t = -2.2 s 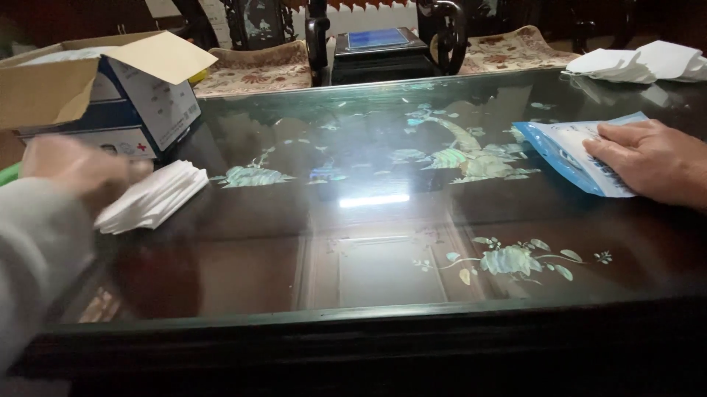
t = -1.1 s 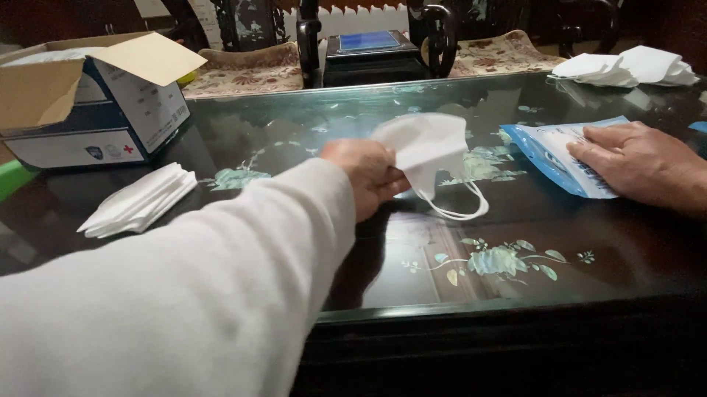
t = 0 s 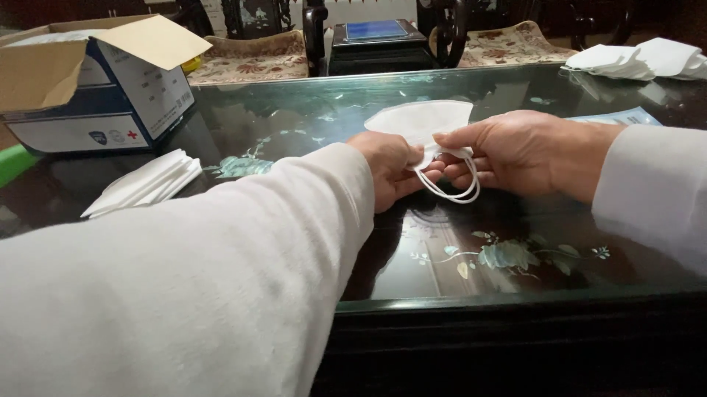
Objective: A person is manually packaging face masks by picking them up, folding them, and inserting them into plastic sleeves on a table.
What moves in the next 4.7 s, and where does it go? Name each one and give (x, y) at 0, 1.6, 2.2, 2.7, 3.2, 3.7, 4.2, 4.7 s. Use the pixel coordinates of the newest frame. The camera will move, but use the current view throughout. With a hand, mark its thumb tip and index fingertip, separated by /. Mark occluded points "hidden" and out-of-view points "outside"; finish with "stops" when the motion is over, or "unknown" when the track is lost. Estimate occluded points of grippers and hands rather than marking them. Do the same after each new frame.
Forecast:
blue and white plastic mask pouch: (613, 124) (613, 124) (540, 147) (505, 166) (489, 172) (497, 171) (470, 172) (580, 147)
white face mask: (422, 126) (431, 154) (478, 145) (445, 164) (446, 174) hidden hidden hidden
left hand: (423, 155)/(426, 153) (414, 147)/(415, 146) (452, 142)/(459, 139) (441, 163)/(436, 147) (460, 148)/(453, 159) (442, 184)/(431, 185) (390, 167)/(385, 172) (383, 176)/(379, 170)
right hand: (433, 144)/(433, 157) (537, 124)/(571, 101) (523, 131)/(523, 141) (449, 152)/(452, 170) (473, 143)/(466, 129) (473, 149)/(460, 135) (461, 167)/(463, 145) (569, 140)/(575, 126)

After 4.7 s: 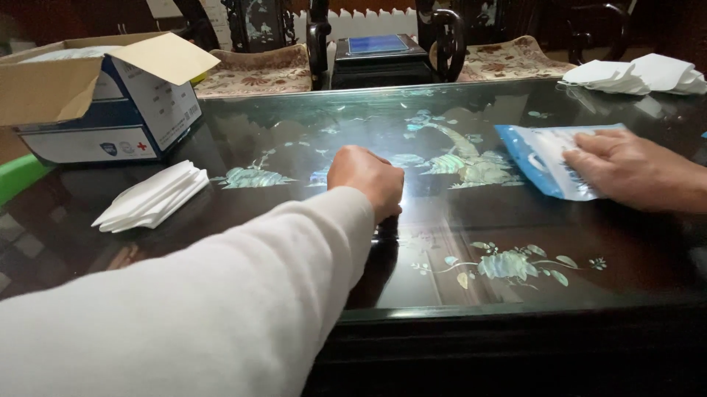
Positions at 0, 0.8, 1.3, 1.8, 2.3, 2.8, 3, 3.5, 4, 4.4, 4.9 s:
blue and white plastic mask pouch: (572, 161) (578, 161) (576, 160) (577, 158) (588, 133) (588, 133) (588, 133) (588, 133) (588, 133) (570, 158) (534, 157)
white face mask: (149, 190) (152, 186) (249, 94) (425, 141) (421, 140) (424, 136) (423, 130) (427, 146) (421, 158) (427, 160) (471, 159)
left hand: (382, 188)/(379, 182) (156, 198)/(105, 191) (239, 104)/(221, 116) (401, 153)/(402, 156) (391, 150)/(396, 149) (414, 157)/(415, 164) (415, 161)/(420, 165) (392, 143)/(424, 149) (410, 157)/(420, 147) (415, 161)/(414, 152) (456, 160)/(463, 155)
right hand: (564, 153)/(570, 140) (570, 152)/(581, 139) (568, 152)/(581, 139) (565, 152)/(591, 136) (450, 128)/(443, 141) (438, 153)/(439, 158) (438, 149)/(440, 152) (443, 153)/(437, 152) (480, 130)/(489, 130) (528, 160)/(564, 152) (530, 160)/(529, 170)

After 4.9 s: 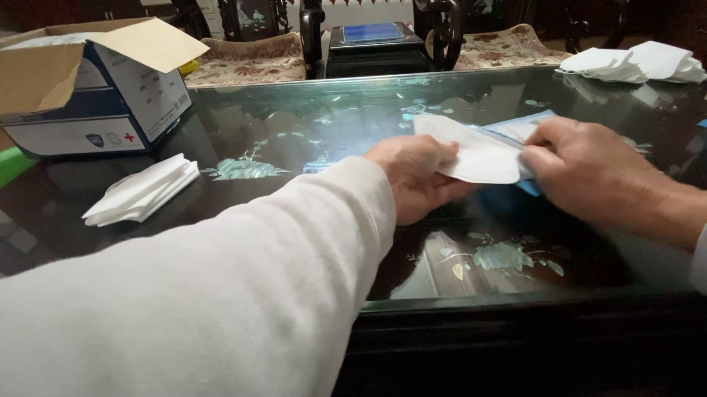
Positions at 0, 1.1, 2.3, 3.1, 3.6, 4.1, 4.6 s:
blue and white plastic mask pouch: (536, 150) (483, 175) (497, 177) (473, 180) (586, 148) stops
white face mask: (470, 151) (441, 169) hidden hidden hidden hidden hidden
left hand: (453, 152)/(461, 147) (419, 147)/(441, 145) (466, 160)/(442, 153) (392, 176)/(392, 177) (405, 163)/(400, 161) (223, 143)/(214, 138) (159, 196)/(101, 202)
right hand: (529, 152)/(528, 163) (453, 153)/(454, 167) (485, 144)/(483, 129) (469, 164)/(472, 150) (588, 139)/(596, 132) (593, 134)/(601, 130) (590, 134)/(597, 131)

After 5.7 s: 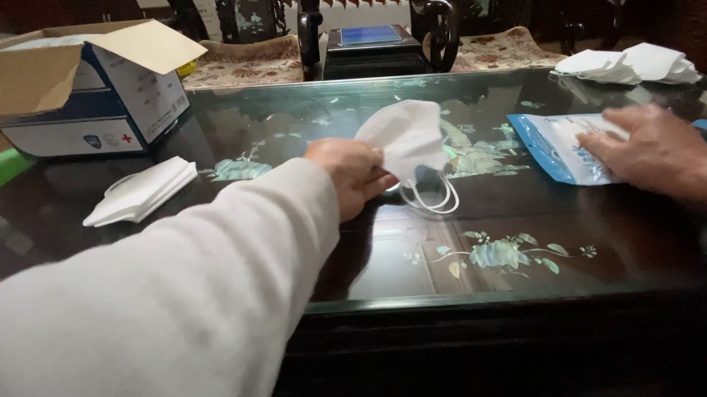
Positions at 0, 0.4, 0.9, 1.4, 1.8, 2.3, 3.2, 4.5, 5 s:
blue and white plastic mask pouch: (583, 148) (586, 144) (592, 135) (592, 135) (592, 135) (592, 135) (526, 147) (483, 169) (471, 174)
white face mask: (404, 137) (424, 133) (420, 124) (427, 116) (425, 151) (426, 159) (476, 153) hidden hidden
left hand: (385, 154)/(387, 151) (399, 149)/(400, 159) (414, 152)/(416, 159) (405, 158)/(416, 150) (361, 107)/(404, 145) (415, 158)/(418, 155) (456, 147)/(462, 147) (460, 156)/(428, 162) (395, 197)/(387, 186)
right hand: (578, 132)/(609, 142) (443, 128)/(439, 135) (427, 144)/(429, 151) (462, 119)/(446, 138) (435, 150)/(436, 149) (519, 111)/(533, 98) (521, 130)/(518, 146) (470, 144)/(463, 132) (457, 153)/(453, 136)

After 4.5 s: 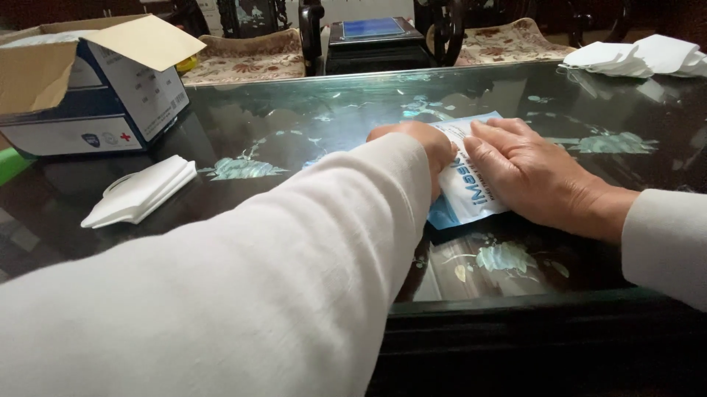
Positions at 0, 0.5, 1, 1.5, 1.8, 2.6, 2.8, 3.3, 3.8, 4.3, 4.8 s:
blue and white plastic mask pouch: (481, 171) (469, 176) (553, 148) (583, 143) (582, 144) (585, 145) (585, 144) (580, 143) (589, 128) stops
white face mask: (137, 187) (137, 187) (137, 187) (137, 187) (137, 187) (137, 183) (136, 177) (394, 113) (424, 130) (412, 129) (415, 123)
left hand: (459, 153)/(427, 160) (394, 196)/(385, 184) (368, 164)/(373, 158) (310, 143)/(310, 140) (152, 172)/(124, 167) (148, 202)/(102, 182) (138, 192)/(112, 186) (361, 116)/(356, 131) (387, 149)/(390, 149) (412, 137)/(409, 146) (421, 161)/(425, 155)
right hand: (469, 142)/(463, 129) (456, 151)/(452, 133) (560, 149)/(565, 143) (587, 130)/(595, 120) (589, 130)/(597, 120) (587, 132)/(597, 122) (586, 131)/(596, 122) (582, 130)/(593, 125) (556, 85)/(565, 111) (434, 144)/(436, 149) (430, 150)/(431, 157)

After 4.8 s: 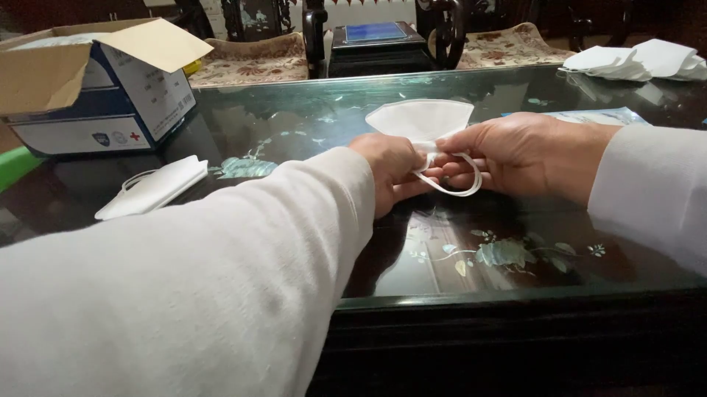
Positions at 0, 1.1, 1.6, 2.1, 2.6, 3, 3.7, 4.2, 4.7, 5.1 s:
blue and white plastic mask pouch: (591, 119) (591, 119) (574, 144) (538, 143) (500, 165) (468, 171) (475, 170) (474, 168) (457, 172) (549, 143)
white face mask: (422, 124) (423, 155) (429, 153) (450, 147) (450, 157) (417, 168) hidden hidden hidden hidden
left hand: (426, 161)/(431, 155) (414, 158)/(404, 146) (416, 155)/(407, 150) (428, 158)/(437, 136) (441, 166)/(445, 149) (401, 151)/(423, 146) (453, 158)/(433, 159) (421, 184)/(418, 184) (392, 169)/(382, 166) (399, 164)/(395, 158)
right hand: (436, 150)/(437, 157) (445, 153)/(448, 145) (533, 144)/(563, 135) (536, 131)/(539, 140) (467, 147)/(465, 163) (454, 140)/(462, 140) (468, 138)/(457, 165) (464, 142)/(465, 172) (450, 152)/(452, 134) (553, 133)/(549, 135)

